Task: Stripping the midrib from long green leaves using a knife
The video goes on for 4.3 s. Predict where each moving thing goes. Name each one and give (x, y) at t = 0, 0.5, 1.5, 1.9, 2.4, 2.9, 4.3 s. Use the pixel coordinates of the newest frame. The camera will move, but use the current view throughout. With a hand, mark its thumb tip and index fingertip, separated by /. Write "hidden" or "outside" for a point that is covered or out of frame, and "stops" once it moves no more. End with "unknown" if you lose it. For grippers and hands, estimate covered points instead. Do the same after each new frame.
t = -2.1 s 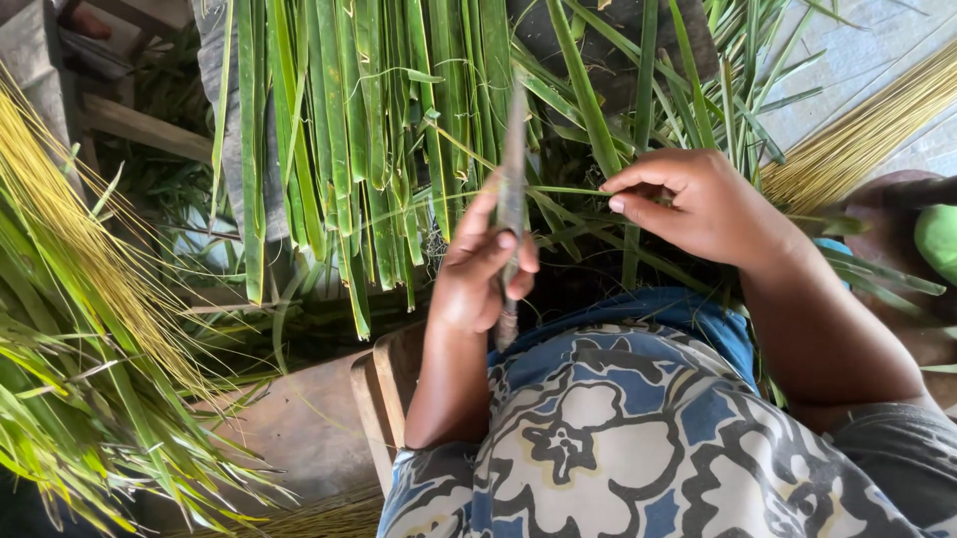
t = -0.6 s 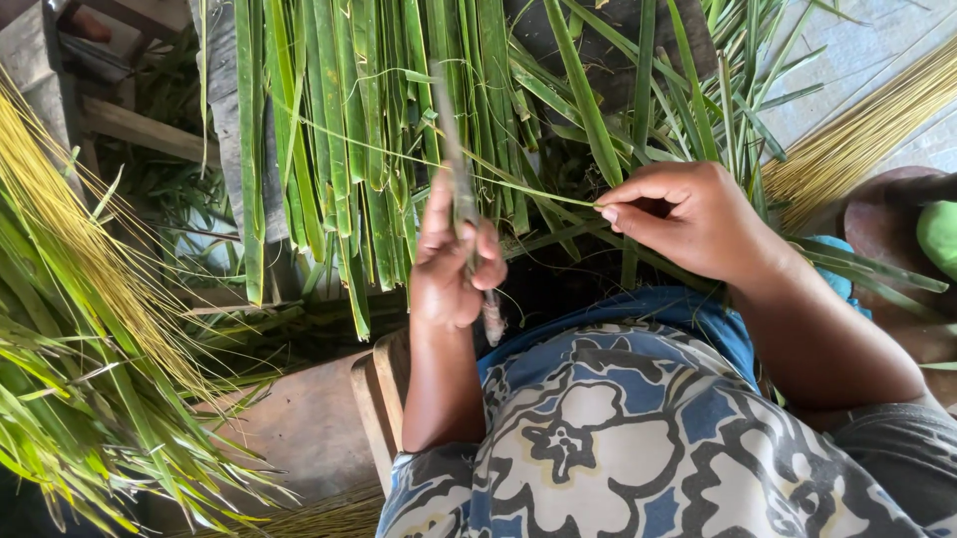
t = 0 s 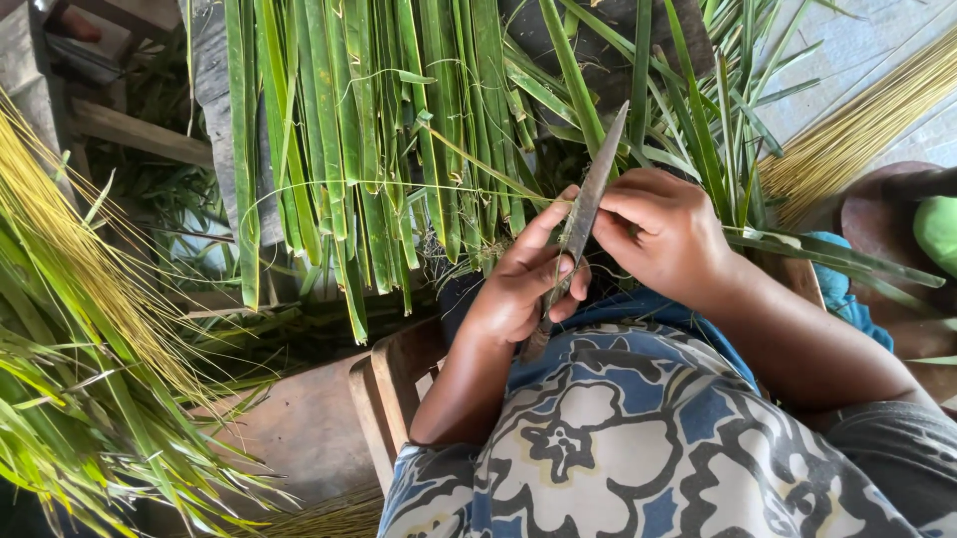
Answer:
knife with pointed steel blade: (577, 232) (553, 217) (508, 204) (459, 208) (565, 211) (585, 225) (562, 216)
thin yellow-green leaf midrib: (419, 185) (428, 153) (493, 177) (455, 121) (392, 144) (408, 137) (580, 66)
left hand: (569, 260)/(567, 188) (549, 241)/(541, 177) (510, 222)/(492, 164) (460, 220)/(447, 168) (556, 241)/(555, 175) (574, 254)/(573, 181) (561, 245)/(548, 170)
right hand: (594, 203)/(586, 206) (593, 196)/(585, 205) (609, 186)/(599, 192) (628, 168)/(617, 166) (598, 210)/(587, 203) (608, 199)/(607, 218) (612, 184)/(607, 174)

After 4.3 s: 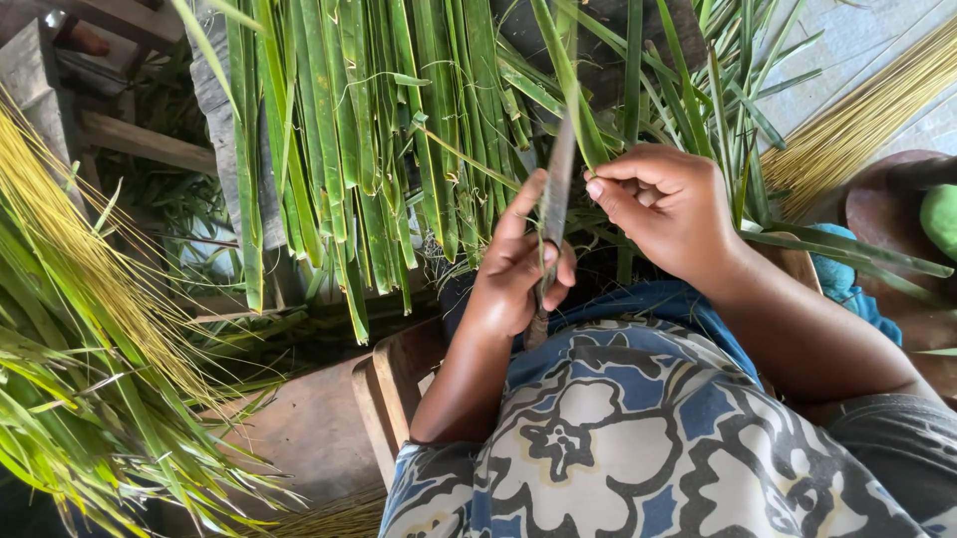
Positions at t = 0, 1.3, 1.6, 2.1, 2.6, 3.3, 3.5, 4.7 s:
knife with pointed steel blade: (553, 217) (483, 210) (447, 216) (562, 223) (576, 226) (481, 209) (451, 212) (495, 229)
thin yellow-green leaf midrib: (565, 67) (419, 166) (398, 79) (590, 189) (648, 192) stops
left hand: (552, 245)/(538, 172) (490, 228)/(469, 163) (463, 243)/(438, 178) (554, 249)/(555, 174) (569, 254)/(560, 182) (485, 232)/(458, 170) (455, 230)/(423, 167) (499, 245)/(500, 182)
right hand: (602, 184)/(596, 174) (603, 201)/(589, 202) (628, 173)/(617, 163) (596, 194)/(592, 182) (588, 198)/(580, 202) (606, 183)/(600, 179) (615, 180)/(605, 174) (607, 176)/(598, 163)

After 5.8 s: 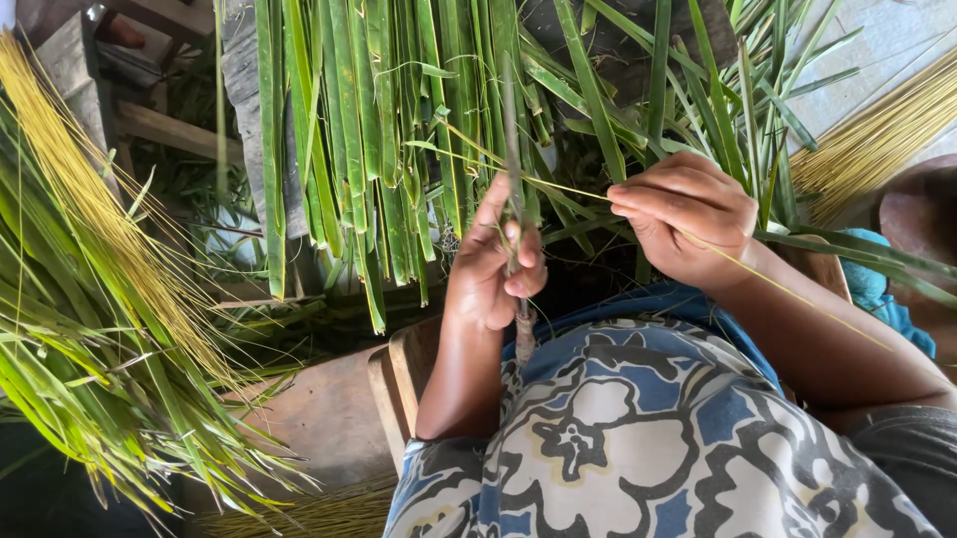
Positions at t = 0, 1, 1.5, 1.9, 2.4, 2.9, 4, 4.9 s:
knife with pointed steel blade: (517, 209) (432, 198) (472, 221) (560, 238) (520, 217) (513, 205) (574, 209) (631, 251)
thin yellow-green leaf midrib: (680, 232) (695, 239) (720, 174) (704, 167) (710, 78) (651, 47) (651, 60) (856, 10)
left hand: (507, 224)/(509, 163) (442, 219)/(416, 173) (471, 225)/(464, 168) (551, 231)/(564, 181) (515, 213)/(511, 175) (534, 217)/(514, 183) (585, 227)/(582, 202) (642, 263)/(635, 269)
right hand: (620, 193)/(610, 191) (633, 197)/(637, 197) (642, 183)/(654, 144) (603, 181)/(591, 172) (642, 150)/(626, 146) (633, 141)/(626, 137) (608, 178)/(607, 169) (818, 47)/(823, 16)

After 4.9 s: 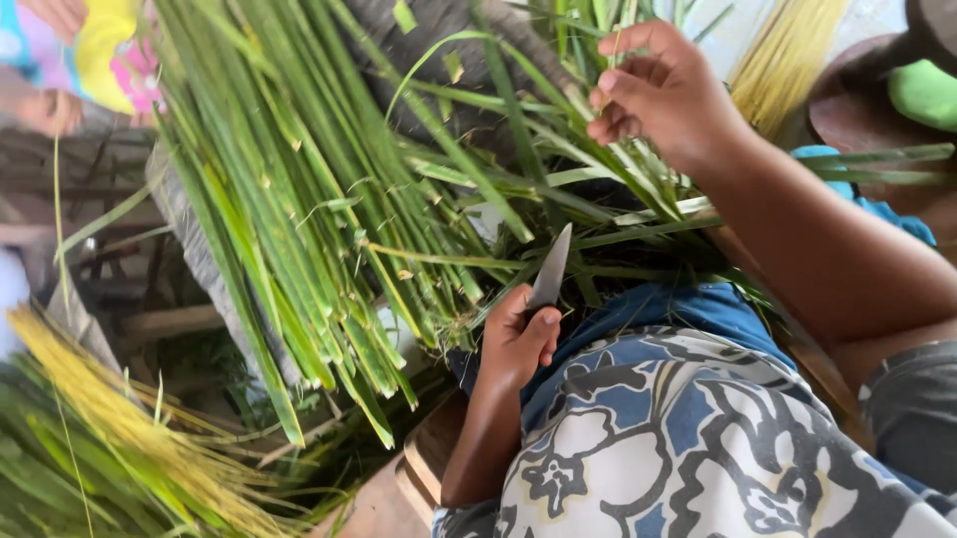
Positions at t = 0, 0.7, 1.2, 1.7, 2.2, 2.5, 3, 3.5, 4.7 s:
knife with pointed steel blade: (541, 299) (630, 289) (650, 282) (639, 274) (451, 309) (417, 350) (425, 349) (472, 319) (479, 322)
thin yellow-green leaf midrib: (622, 37) (813, 59) hidden hidden hidden hidden hidden hidden hidden
long green leaf with midrib: (434, 127) (434, 127) (434, 127) (434, 127) (434, 127) (434, 127) (444, 161) (213, 284) (284, 254)
left hand: (550, 309)/(555, 311) (652, 293)/(628, 305) (669, 287)/(651, 301) (647, 270)/(643, 292) (459, 317)/(473, 319) (416, 351)/(439, 359) (422, 352)/(447, 353) (464, 335)/(458, 288) (469, 340)/(455, 298)
right hand: (607, 78)/(603, 49) (801, 60)/(802, 63) (842, 60)/(843, 61) (797, 75)/(797, 81) (567, 77)/(590, 96) (483, 231)/(490, 200) (494, 246)/(499, 202) (467, 285)/(458, 285) (485, 307)/(510, 317)

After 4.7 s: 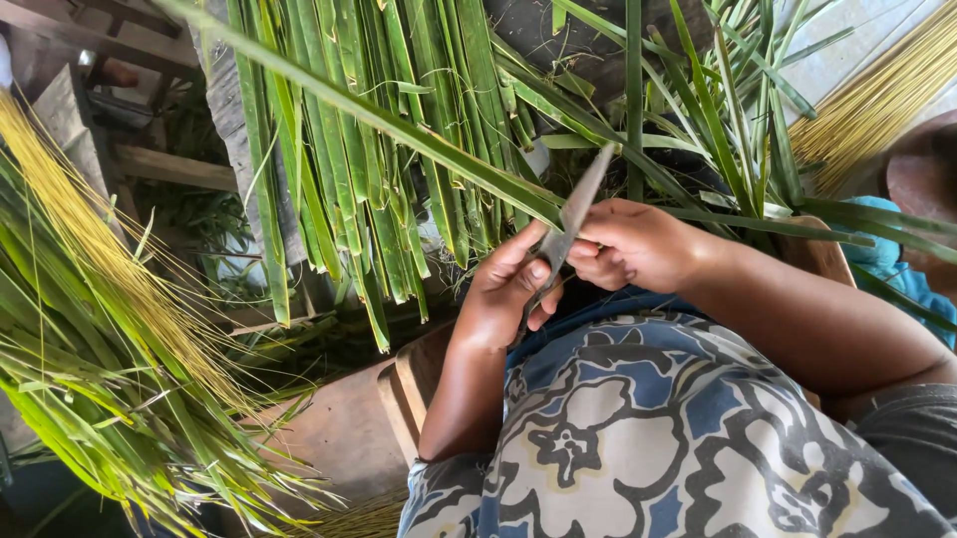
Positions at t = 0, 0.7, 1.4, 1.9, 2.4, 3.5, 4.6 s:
knife with pointed steel blade: (558, 248) (473, 216) (382, 228) (294, 266) (245, 295) (591, 254) (521, 236)
long green leaf with midrib: (366, 112) (400, 148) (476, 219) (576, 231) (871, 29) (388, 226) (376, 194)
narrow green leaf blade strip: hidden hidden (478, 253) (431, 306) (440, 314) stops
left hand: (539, 265)/(541, 215) (466, 230)/(456, 184) (374, 237)/(361, 204) (295, 273)/(262, 243) (243, 303)/(206, 272) (577, 280)/(582, 209) (517, 254)/(508, 206)
right hand: (571, 233)/(597, 251) (616, 281)/(643, 316) (809, 280)/(818, 309) unknown

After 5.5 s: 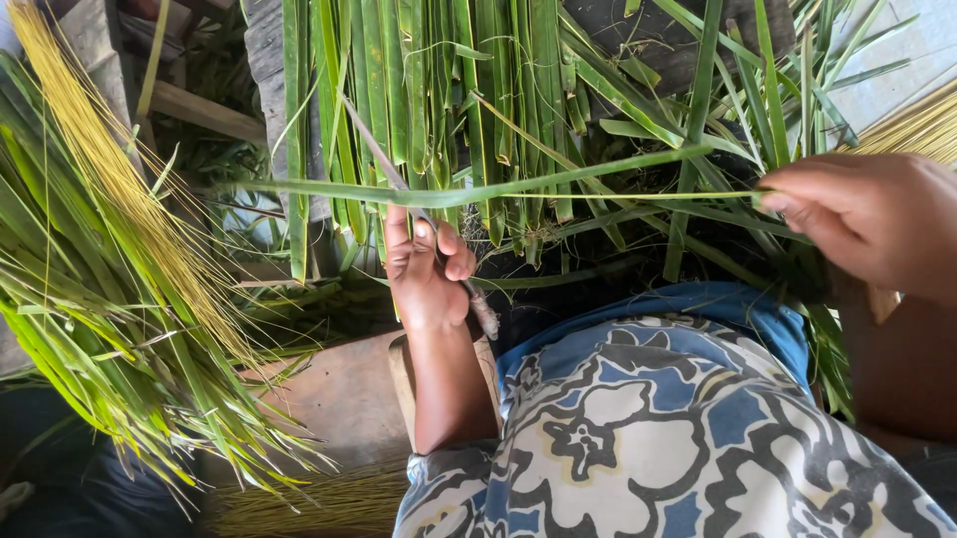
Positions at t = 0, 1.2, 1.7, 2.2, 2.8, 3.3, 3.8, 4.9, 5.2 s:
knife with pointed steel blade: (419, 214) (335, 236) (327, 238) (317, 238) (633, 242) (563, 215) (600, 233) (638, 255) (640, 256)
long green leaf with midrib: (501, 194) (624, 165) (643, 170) (567, 142) (437, 93) (449, 87) (438, 105) (447, 103) (470, 93)
narrow green leaf blade strip: (486, 191) (472, 177) (485, 175) (528, 169) stops
left hand: (422, 225)/(408, 198) (325, 241)/(312, 222) (320, 241)/(303, 220) (319, 237)/(309, 217) (615, 265)/(631, 196) (558, 233)/(558, 163) (587, 254)/(600, 187) (619, 278)/(644, 207) (624, 278)/(649, 207)

